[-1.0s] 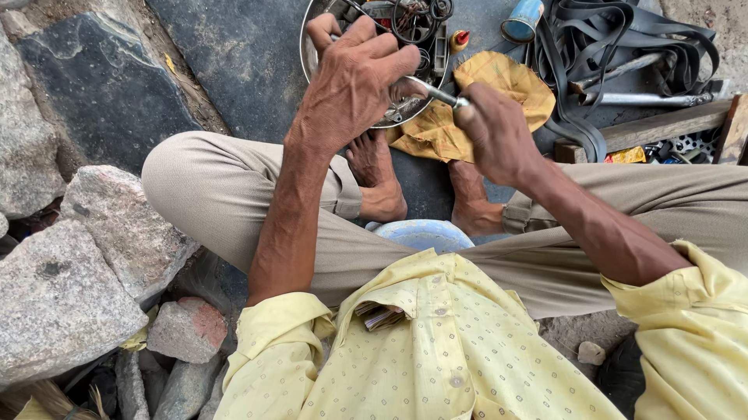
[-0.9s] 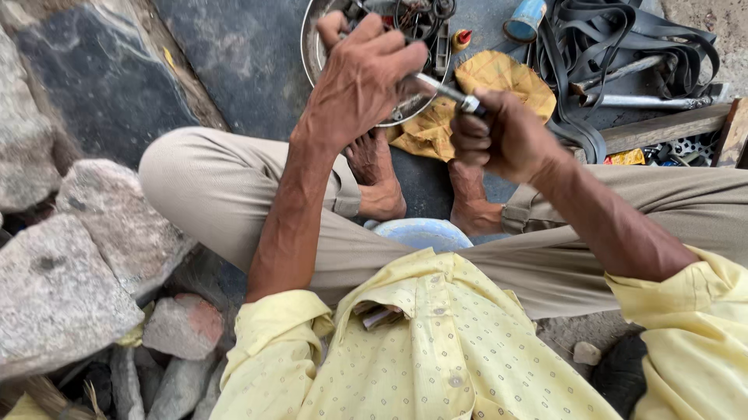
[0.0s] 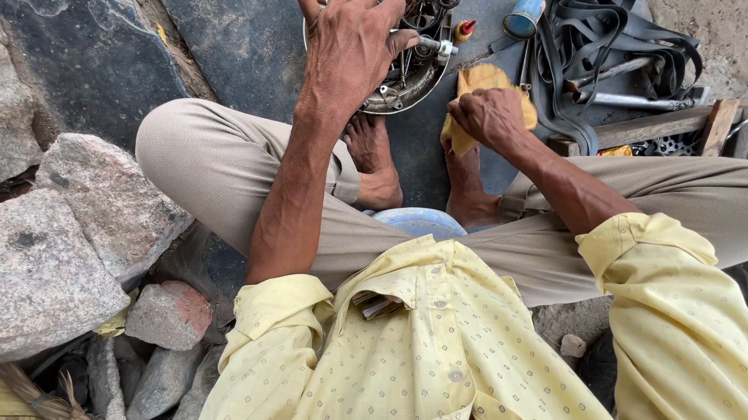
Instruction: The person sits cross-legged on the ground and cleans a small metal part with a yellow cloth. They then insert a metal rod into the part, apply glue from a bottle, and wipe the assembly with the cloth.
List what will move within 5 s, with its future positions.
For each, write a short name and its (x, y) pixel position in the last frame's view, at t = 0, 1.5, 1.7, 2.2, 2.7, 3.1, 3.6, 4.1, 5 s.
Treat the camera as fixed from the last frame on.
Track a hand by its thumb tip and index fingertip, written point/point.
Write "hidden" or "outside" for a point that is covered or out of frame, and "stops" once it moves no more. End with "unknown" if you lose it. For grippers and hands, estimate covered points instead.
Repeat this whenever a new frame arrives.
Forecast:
yellow cloth: (489, 99) (461, 71) (462, 71) (453, 37) (476, 72) (450, 89) (466, 73) (461, 89) (456, 82)
metal axle rod with nut: (418, 42) (453, 27) (469, 28) outside (461, 14) outside (471, 21) outside (467, 20)
left hand: (419, 38)/outside (474, 52)/(463, 57) (470, 52)/(446, 62) (443, 13)/(448, 14) (481, 38)/(474, 37) (455, 33)/(453, 40) (467, 48)/(454, 54) (449, 35)/(447, 49) (456, 46)/(441, 61)
right hand: (450, 107)/(473, 118) (470, 49)/(475, 44) (469, 46)/(486, 47) (530, 22)/outside (485, 45)/(495, 45) (482, 49)/(486, 44) (480, 44)/(505, 52) (483, 45)/(499, 55) (482, 44)/(495, 73)

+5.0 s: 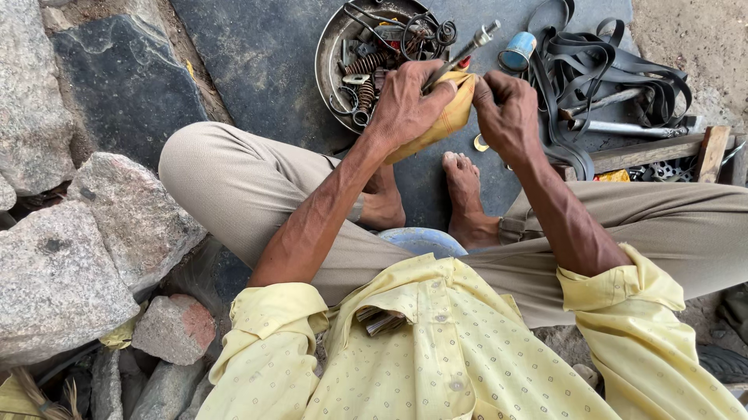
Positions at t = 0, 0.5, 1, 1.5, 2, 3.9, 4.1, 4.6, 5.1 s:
yellow cloth: (448, 112) (424, 91) (460, 109) (500, 105) stops
metal axle rod with nut: (458, 58) (401, 31) (434, 48) (459, 46) (503, 92) (495, 115) stops
thin metal rod with rounded head: hidden hidden hidden hidden hidden (404, 52) (393, 84) (341, 112) (312, 93)
left hand: (447, 81)/(434, 94) (416, 51)/(421, 61) (436, 70)/(417, 69) (435, 69)/(446, 80) (500, 110)/(504, 102) (407, 65)/(411, 59) (400, 96)/(404, 89) (350, 130)/(354, 116) (324, 105)/(326, 91)
right hand: (472, 79)/(486, 105) (526, 47)/(474, 79) (502, 68)/(510, 84) unknown

